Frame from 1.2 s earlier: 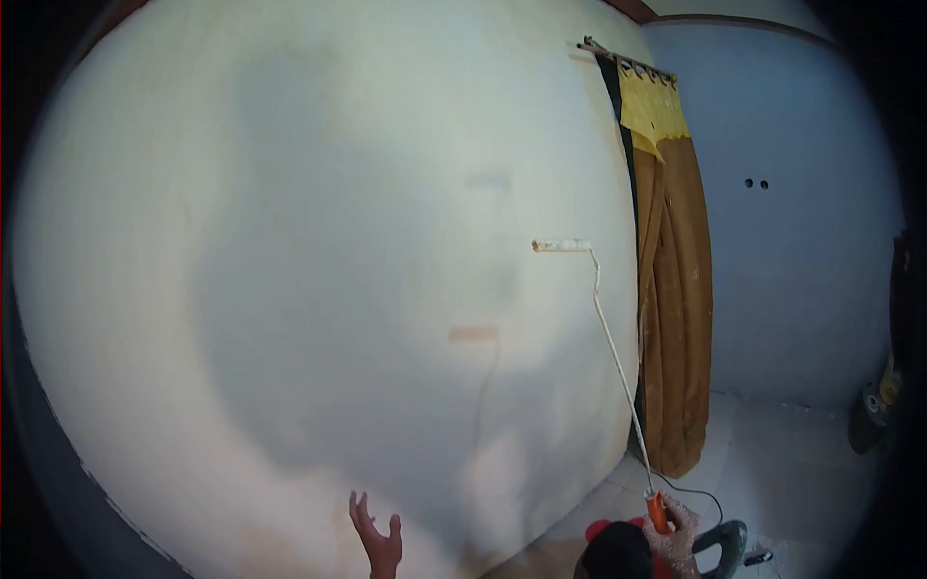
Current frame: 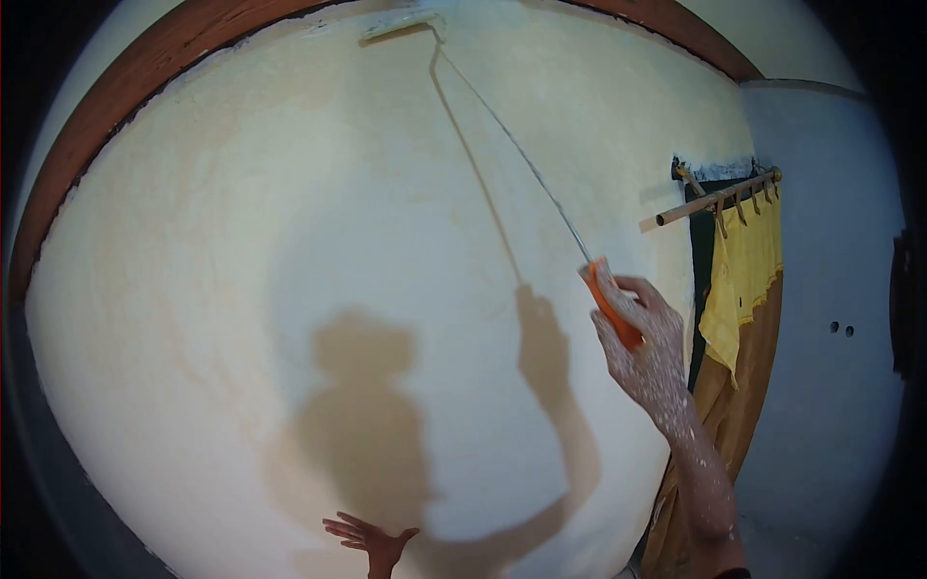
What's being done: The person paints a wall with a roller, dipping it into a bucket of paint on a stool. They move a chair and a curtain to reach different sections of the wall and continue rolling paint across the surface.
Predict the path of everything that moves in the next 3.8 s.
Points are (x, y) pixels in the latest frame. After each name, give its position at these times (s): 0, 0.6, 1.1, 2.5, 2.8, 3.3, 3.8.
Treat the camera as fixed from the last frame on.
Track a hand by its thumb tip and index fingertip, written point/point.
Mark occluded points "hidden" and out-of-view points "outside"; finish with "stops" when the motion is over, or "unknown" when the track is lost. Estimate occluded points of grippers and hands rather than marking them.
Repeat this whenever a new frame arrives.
long paint roller with orange handle: (519, 149) (500, 155) (506, 197) (559, 369) (578, 259) (584, 280) (560, 262)
right hand: (600, 318)/(598, 268) (579, 321)/(577, 258) (572, 398)/(575, 334) (571, 520)/(584, 490) (612, 443)/(621, 400) (606, 467)/(617, 423) (596, 446)/(606, 395)

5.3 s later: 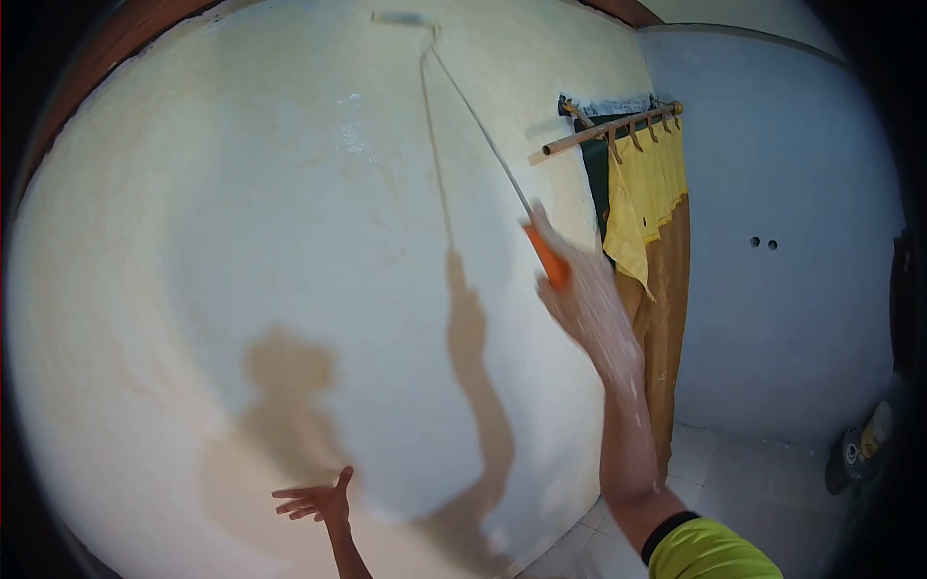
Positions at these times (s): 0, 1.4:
long paint roller with orange handle: (485, 138) (447, 48)
right hand: (548, 280)/(542, 207) (518, 179)/(512, 114)

